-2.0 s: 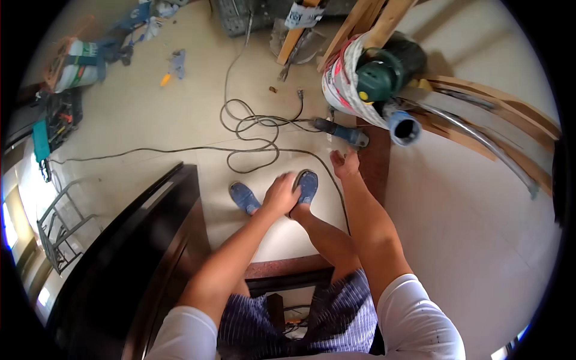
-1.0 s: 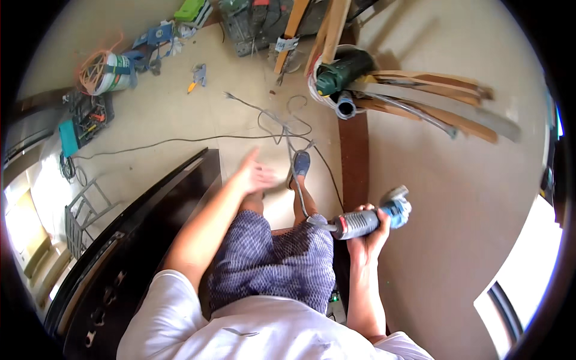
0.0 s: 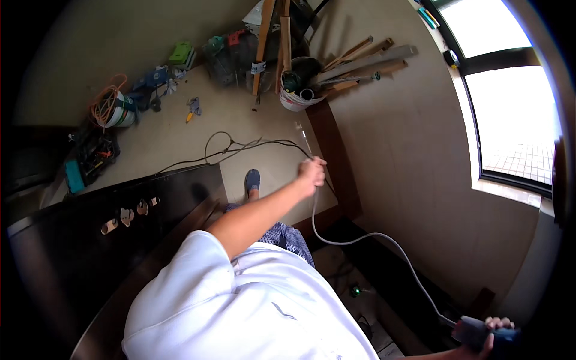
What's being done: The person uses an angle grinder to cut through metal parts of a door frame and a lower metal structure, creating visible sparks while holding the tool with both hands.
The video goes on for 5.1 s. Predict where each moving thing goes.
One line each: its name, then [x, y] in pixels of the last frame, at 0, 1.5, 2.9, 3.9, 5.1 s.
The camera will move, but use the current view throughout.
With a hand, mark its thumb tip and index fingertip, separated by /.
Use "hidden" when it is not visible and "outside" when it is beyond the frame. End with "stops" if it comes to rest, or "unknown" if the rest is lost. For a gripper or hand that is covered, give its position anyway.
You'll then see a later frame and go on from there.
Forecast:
blue and black corded angle grinder: [491, 335] outside outside outside [363, 333]
left hand: [319, 157]/[323, 163] [350, 268]/[351, 268] [387, 295]/[387, 296] [378, 358]/[378, 355] [337, 319]/[335, 318]
right hand: [494, 335]/[513, 322] outside outside outside [364, 335]/[362, 331]

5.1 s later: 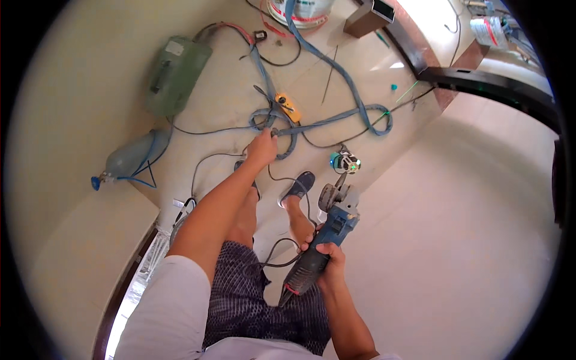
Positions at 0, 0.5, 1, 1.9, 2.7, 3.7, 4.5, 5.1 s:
blue and black corded angle grinder: [324, 238] [318, 202] [322, 198] [327, 194] [325, 190] [346, 232] hidden hidden
left hand: [276, 138]/[270, 137] [278, 109]/[275, 106] [280, 105]/[282, 102] [282, 100]/[282, 100] [282, 107]/[282, 107] [261, 188]/[267, 209] outside unknown
right hand: [321, 248]/[318, 228] [314, 215]/[311, 204] [316, 211]/[313, 199] [320, 204]/[318, 195] [319, 200]/[316, 193] [341, 244]/[328, 225] unknown

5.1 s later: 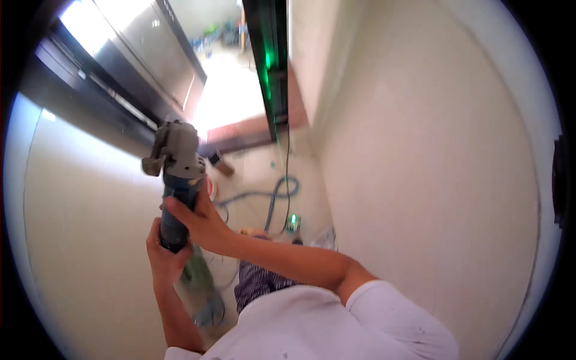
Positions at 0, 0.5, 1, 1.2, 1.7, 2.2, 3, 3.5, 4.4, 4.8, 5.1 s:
blue and black corded angle grinder: [179, 184] outside outside hidden hidden hidden hidden hidden hidden hidden hidden
left hand: [188, 239]/[176, 226] [277, 41]/[264, 20] outside outside unknown
right hand: [169, 199]/[177, 178] outside unknown

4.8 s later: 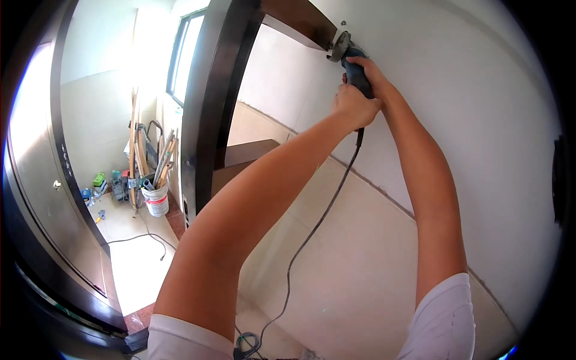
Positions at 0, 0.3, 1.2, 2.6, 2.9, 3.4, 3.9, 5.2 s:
blue and black corded angle grinder: [355, 68] [353, 68] [335, 67] [329, 70] [326, 76] [299, 175] [273, 203] [272, 197]
left hand: [378, 103]/[360, 102] [379, 102]/[358, 100] [348, 88]/[337, 96] [339, 95]/[328, 99] [337, 99]/[328, 105] [297, 221]/[287, 207] [269, 237]/[262, 230] [267, 226]/[262, 222]
right hand: [347, 58]/[345, 70] [345, 58]/[345, 70] [326, 50]/[328, 57] [323, 55]/[322, 63] [316, 60]/[321, 68] [293, 165]/[290, 171] [268, 196]/[266, 202] [267, 186]/[265, 196]

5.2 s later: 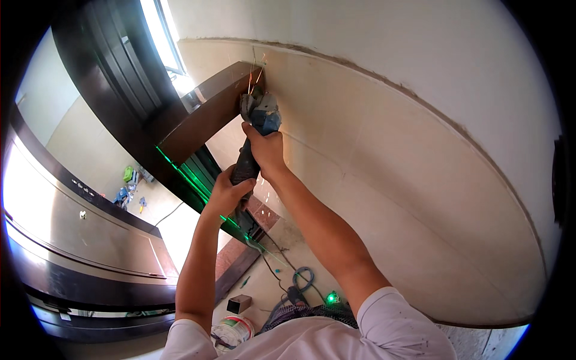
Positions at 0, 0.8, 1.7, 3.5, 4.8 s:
blue and black corded angle grinder: [255, 139] [253, 145] [255, 138] [343, 329] outside
left hand: [253, 182]/[250, 176] [254, 192]/[251, 185] [255, 184]/[252, 177] [366, 346]/[349, 345] outside

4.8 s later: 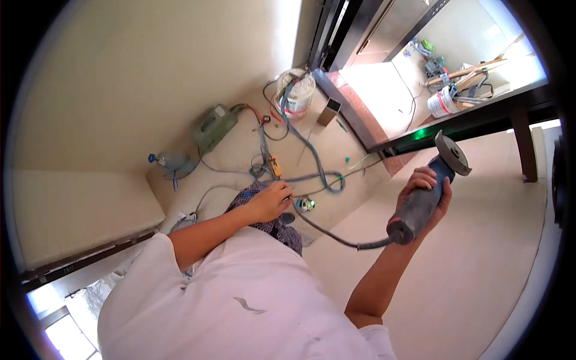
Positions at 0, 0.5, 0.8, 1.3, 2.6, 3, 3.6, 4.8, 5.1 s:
blue and black corded angle grinder: [428, 191] [434, 184] [408, 109] [312, 26] [333, 84] [318, 88] [320, 79] [334, 82] [374, 84]
white lidded plastic bucket: [295, 94] [295, 94] [295, 94] [295, 94] [295, 94] [295, 94] [295, 82] [313, 80] [351, 79]
hammer with yellow and black handle: hidden hidden hidden [274, 61] [289, 76] [288, 84] stops
left hand: [290, 205]/[291, 199] [281, 167]/[280, 164] [269, 128]/[272, 126] [219, 80]/[221, 80] [289, 78]/[284, 73] [279, 73]/[274, 80] [287, 61]/[282, 68] [307, 55]/[302, 61] [358, 58]/[352, 63]
right hand: [450, 181]/[435, 172] [455, 176]/[442, 166] [430, 101]/[417, 95] [331, 17]/[321, 20] [334, 81]/[332, 87] [315, 86]/[317, 89] [317, 75]/[320, 79] [336, 77]/[337, 81] [376, 81]/[376, 83]

